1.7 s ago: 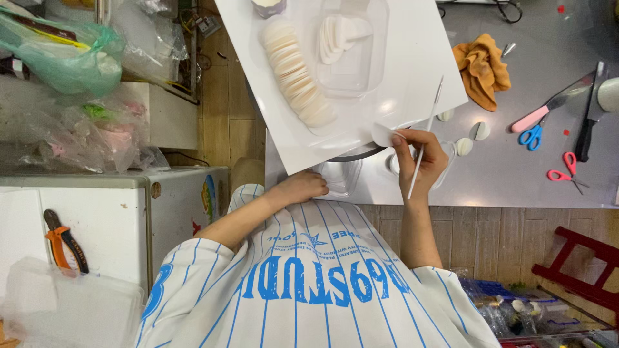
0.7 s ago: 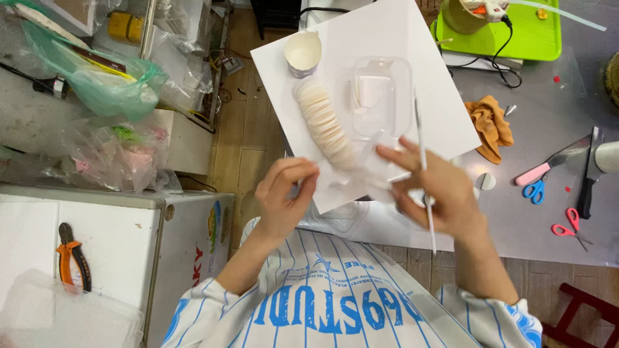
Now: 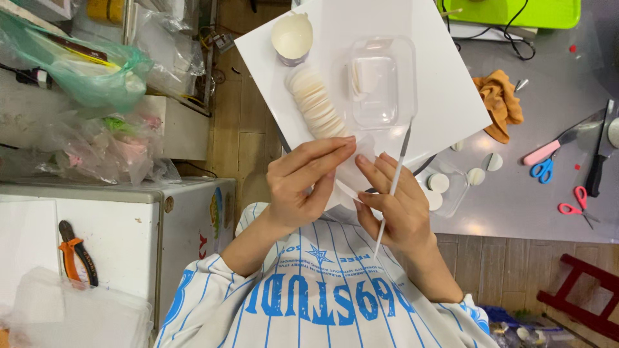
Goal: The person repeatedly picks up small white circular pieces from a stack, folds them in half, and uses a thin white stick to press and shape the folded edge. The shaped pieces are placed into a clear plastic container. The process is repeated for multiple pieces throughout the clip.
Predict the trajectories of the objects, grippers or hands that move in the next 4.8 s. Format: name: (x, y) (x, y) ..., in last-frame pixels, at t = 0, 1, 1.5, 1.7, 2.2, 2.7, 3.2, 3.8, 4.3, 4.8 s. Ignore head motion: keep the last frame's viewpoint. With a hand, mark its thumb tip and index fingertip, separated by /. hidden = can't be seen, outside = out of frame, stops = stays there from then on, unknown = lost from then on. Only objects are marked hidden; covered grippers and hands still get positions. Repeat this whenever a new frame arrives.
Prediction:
thin white paintbrush: (394, 184) (415, 165) (407, 165) (403, 172) (422, 170) (416, 177) (415, 179) (418, 168) (426, 177) (451, 190)
white folded paper circle: (349, 190) (361, 177) (357, 179) (355, 176) (375, 168) (374, 182) (374, 189) (382, 169) (382, 183) (371, 189)
left hand: (330, 161)/(348, 144) (350, 170)/(362, 156) (353, 171)/(360, 153) (354, 173)/(364, 143) (358, 171)/(362, 141) (367, 176)/(377, 152) (359, 180)/(372, 165) (363, 189)/(368, 178) (378, 210)/(379, 179) (369, 208)/(351, 169)
right hand: (357, 194)/(368, 195) (372, 174)/(384, 164) (377, 183)/(379, 170) (372, 183)/(374, 170) (392, 167)/(394, 163) (390, 192)/(386, 174) (396, 186)/(389, 177) (403, 190)/(399, 158) (391, 180)/(397, 170) (374, 216)/(398, 200)

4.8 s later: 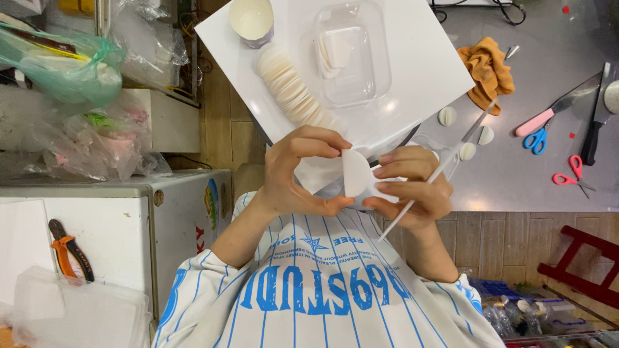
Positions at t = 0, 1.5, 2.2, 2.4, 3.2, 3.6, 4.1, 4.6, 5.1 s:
thin white paintbrush: (438, 170) outside (409, 170) (411, 171) (272, 8) (375, 141) (385, 167) (424, 142) (415, 175)
white folded paper circle: (356, 173) (275, 183) (316, 161) (315, 161) (258, 151) (282, 148) (295, 149) (306, 159) (381, 180)
left hand: (355, 193)/(333, 152) (261, 193)/(271, 177) (285, 162)/(311, 152) (282, 159)/(307, 153) (264, 169)/(224, 134) (290, 164)/(266, 129) (300, 169)/(287, 135) (313, 177)/(293, 147) (358, 204)/(357, 149)
right hand: (360, 201)/(384, 184) outside/(254, 6) (388, 190)/(357, 165) (382, 187)/(355, 161) (251, 20)/(261, 22) (342, 140)/(325, 131) (354, 164)/(340, 156) (393, 146)/(375, 138) (390, 180)/(396, 178)

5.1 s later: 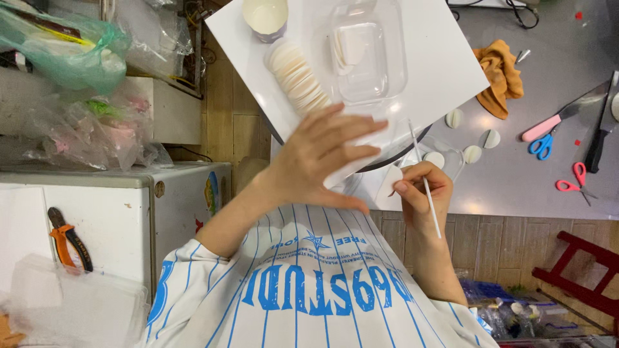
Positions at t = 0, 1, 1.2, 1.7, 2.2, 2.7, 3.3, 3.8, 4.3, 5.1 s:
thin white paintbrush: (425, 180) (421, 176) (421, 176) (420, 176) (426, 173) (451, 152) (449, 157) (452, 170) (444, 163) (456, 118)
white folded paper circle: (390, 183) (384, 172) (383, 172) (383, 172) (386, 168) (396, 135) (398, 132) (390, 152) (387, 171) (379, 126)
left hand: (368, 207)/(371, 153) (350, 44)/(354, 49) (350, 43)/(355, 46) (349, 44)/(360, 43) (372, 55)/(363, 53) (389, 133)/(377, 137) (394, 142)/(387, 141) (384, 145)/(376, 132) (385, 172)/(380, 164) (370, 80)/(360, 60)
right hand: (399, 183)/(405, 182) (392, 176)/(397, 174) (392, 174)/(397, 172) (390, 174)/(395, 173) (394, 169)/(405, 166) (401, 145)/(415, 139) (396, 143)/(411, 139) (390, 159)/(407, 158) (388, 168)/(399, 165) (429, 101)/(435, 86)

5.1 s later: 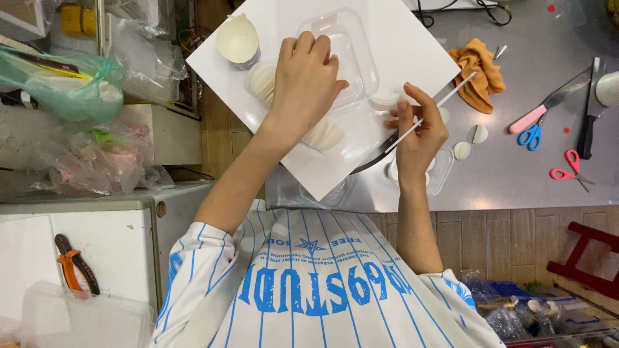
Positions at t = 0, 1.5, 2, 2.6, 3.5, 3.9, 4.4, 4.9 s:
thin white paintbrush: (430, 112) (403, 117) (410, 144) (408, 145) (380, 156) (368, 166) stops
white folded paper circle: hidden (352, 121) (365, 142) (363, 146) (335, 166) (317, 180) (321, 174) (321, 174)
left hand: (344, 83)/(332, 66) (327, 118)/(334, 116) (293, 142)/(294, 134) (293, 142)/(292, 133) (293, 150)/(297, 145) (309, 174)/(309, 159) (306, 165)/(307, 151) (312, 168)/(305, 155)
right hand: (402, 98)/(407, 84) (358, 123)/(359, 109) (373, 142)/(375, 136) (369, 146)/(370, 140) (341, 166)/(343, 147) (335, 174)/(333, 160) (337, 172)/(337, 159) (337, 175)/(338, 168)

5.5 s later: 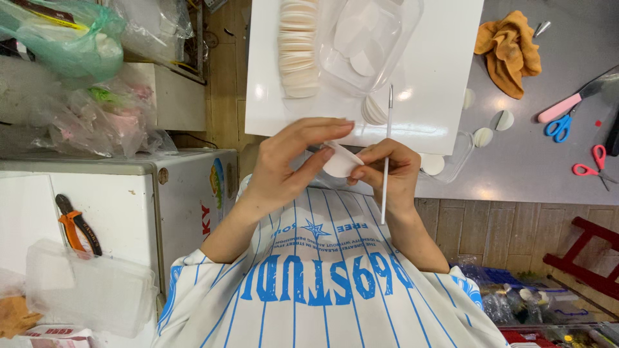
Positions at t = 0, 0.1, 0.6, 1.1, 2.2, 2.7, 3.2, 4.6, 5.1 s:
thin white paintbrush: (387, 155) (391, 156) (403, 160) (412, 158) (430, 131) hidden hidden (389, 143) (470, 177)
white folded paper circle: (373, 109) (373, 109) (373, 109) (373, 109) (373, 109) (373, 109) (373, 109) (369, 128) (391, 171)
white folded paper circle: (341, 160) (343, 166) (371, 176) (363, 169) (333, 163) (304, 167) (296, 148) (324, 151) (347, 158)
left hand: (330, 153)/(344, 134) (328, 153)/(338, 138) (343, 189)/(348, 175) (353, 190)/(350, 152) (319, 184)/(325, 153) (287, 182)/(298, 160) (274, 153)/(292, 143) (308, 158)/(320, 142) (329, 164)/(344, 148)
right hand: (356, 171)/(361, 161) (361, 173)/(363, 162) (412, 192)/(385, 163) (372, 168)/(378, 153) (393, 172)/(385, 126) unknown

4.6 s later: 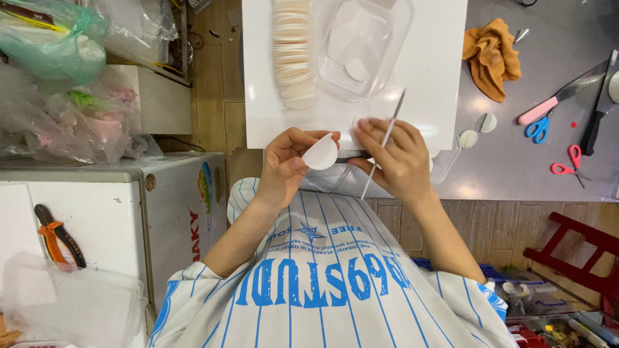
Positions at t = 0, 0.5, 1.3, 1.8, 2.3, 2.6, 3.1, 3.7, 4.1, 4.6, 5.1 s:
thin white paintbrush: (383, 144) (463, 178) (435, 196) (439, 181) (415, 162) (399, 146) (403, 126) (411, 89) (395, 167) (408, 188) (440, 163)
white folded paper circle: (364, 130) (387, 172) (363, 179) (360, 174) (347, 169) (343, 159) (309, 156) (278, 148) (302, 157) (304, 157) (411, 176)
white folded paper circle: (320, 153) (343, 159) (359, 172) (360, 169) hidden hidden hidden hidden hidden hidden hidden
left hand: (304, 160)/(316, 143) (325, 166)/(340, 150) (345, 195)/(351, 169) (349, 174)/(354, 164) (350, 172)/(344, 164) (345, 168)/(343, 156) (298, 159)/(298, 145) (268, 142)/(271, 130) (289, 149)/(295, 137) (298, 152)/(305, 138) (357, 98)/(351, 88)
right hand: (353, 158)/(361, 129) (395, 175)/(400, 173) (366, 188)/(377, 189) (368, 175)/(379, 175) (356, 181)/(369, 160) (359, 164)/(359, 149) unknown

